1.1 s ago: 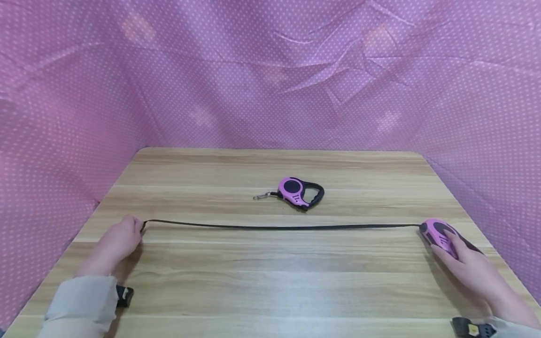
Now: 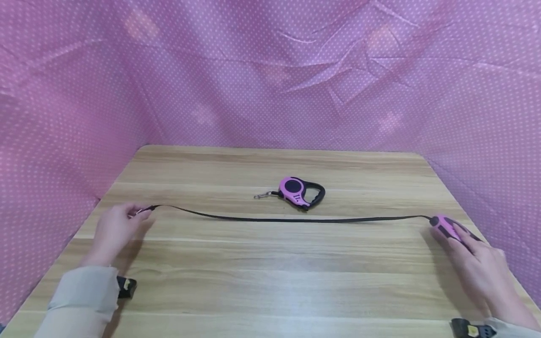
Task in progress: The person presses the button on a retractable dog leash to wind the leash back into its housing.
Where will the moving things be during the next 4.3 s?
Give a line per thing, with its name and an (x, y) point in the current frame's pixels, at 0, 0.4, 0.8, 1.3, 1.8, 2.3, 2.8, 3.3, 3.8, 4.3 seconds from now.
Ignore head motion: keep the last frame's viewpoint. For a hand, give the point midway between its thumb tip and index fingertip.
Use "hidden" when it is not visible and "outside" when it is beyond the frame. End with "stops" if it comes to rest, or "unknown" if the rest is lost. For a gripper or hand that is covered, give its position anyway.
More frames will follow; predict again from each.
pink and black retractable dog leash: (447, 228) (445, 226) (445, 226) (443, 223) (434, 220) (424, 219) (415, 220) (409, 221) (406, 220) (402, 220)
left hand: (147, 208) (153, 211) (156, 208) (160, 212) (165, 212) (167, 211) (169, 210) (170, 210) stops
right hand: (448, 231) (440, 227) (440, 226) (441, 223) (430, 219) (419, 219) (412, 220) (407, 220) (404, 220) (400, 219)

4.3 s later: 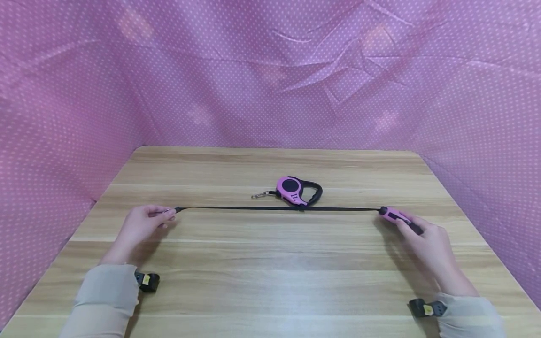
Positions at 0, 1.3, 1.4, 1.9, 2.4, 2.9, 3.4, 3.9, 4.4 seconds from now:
pink and black retractable dog leash: (398, 218) (387, 218) (386, 218) (382, 218) (378, 218) (377, 218) (375, 218) (372, 218) (369, 217)
left hand: (171, 211) (175, 212) (176, 211) (179, 211) (183, 210) (184, 210) (186, 210) (189, 210) (191, 211)
right hand: (396, 217) (382, 216) (381, 216) (378, 217) (374, 216) (372, 216) (370, 216) (368, 216) (364, 216)

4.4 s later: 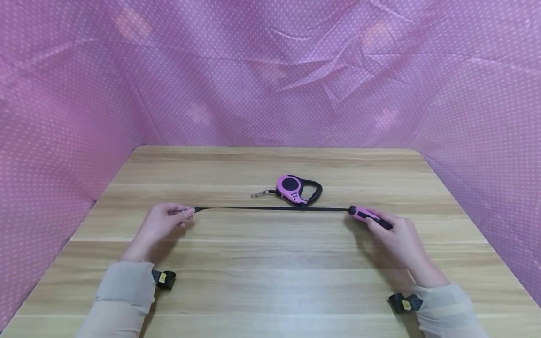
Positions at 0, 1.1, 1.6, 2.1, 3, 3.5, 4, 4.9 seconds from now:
pink and black retractable dog leash: (369, 216) (366, 217) (362, 217) (363, 216) (356, 216) (351, 216) (347, 215) (337, 217)
left hand: (190, 210) (194, 211) (196, 212) (196, 212) (199, 211) (202, 211) (204, 211) (210, 212)
right hand: (364, 214) (361, 214) (358, 215) (358, 215) (352, 215) (347, 214) (341, 214) (331, 215)

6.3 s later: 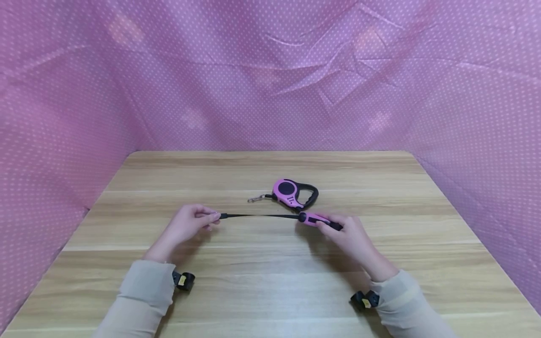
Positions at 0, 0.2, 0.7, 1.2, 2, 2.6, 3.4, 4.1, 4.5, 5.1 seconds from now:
pink and black retractable dog leash: (318, 221) (317, 219) (313, 217) (311, 217) (306, 218) (302, 219) (295, 220) (289, 220) (282, 216) (276, 215)
left hand: (216, 215) (218, 216) (222, 213) (228, 213) (235, 214) (241, 215) (250, 221) (247, 218) (242, 213) (237, 212)
right hand: (311, 220) (312, 219) (309, 216) (306, 216) (301, 217) (297, 218) (289, 220) (283, 220) (274, 222) (268, 227)

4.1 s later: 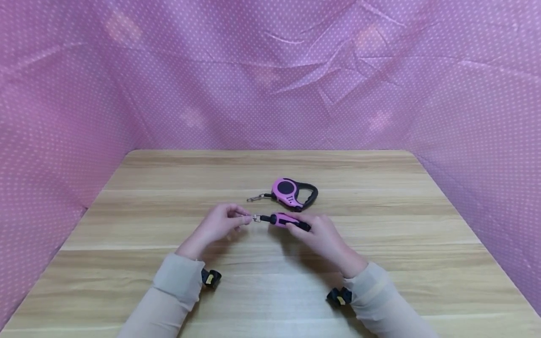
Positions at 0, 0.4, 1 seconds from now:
pink and black retractable dog leash: (288, 221) (282, 216) (276, 215)
left hand: (247, 218) (241, 213) (236, 212)
right hand: (282, 220) (274, 223) (268, 227)

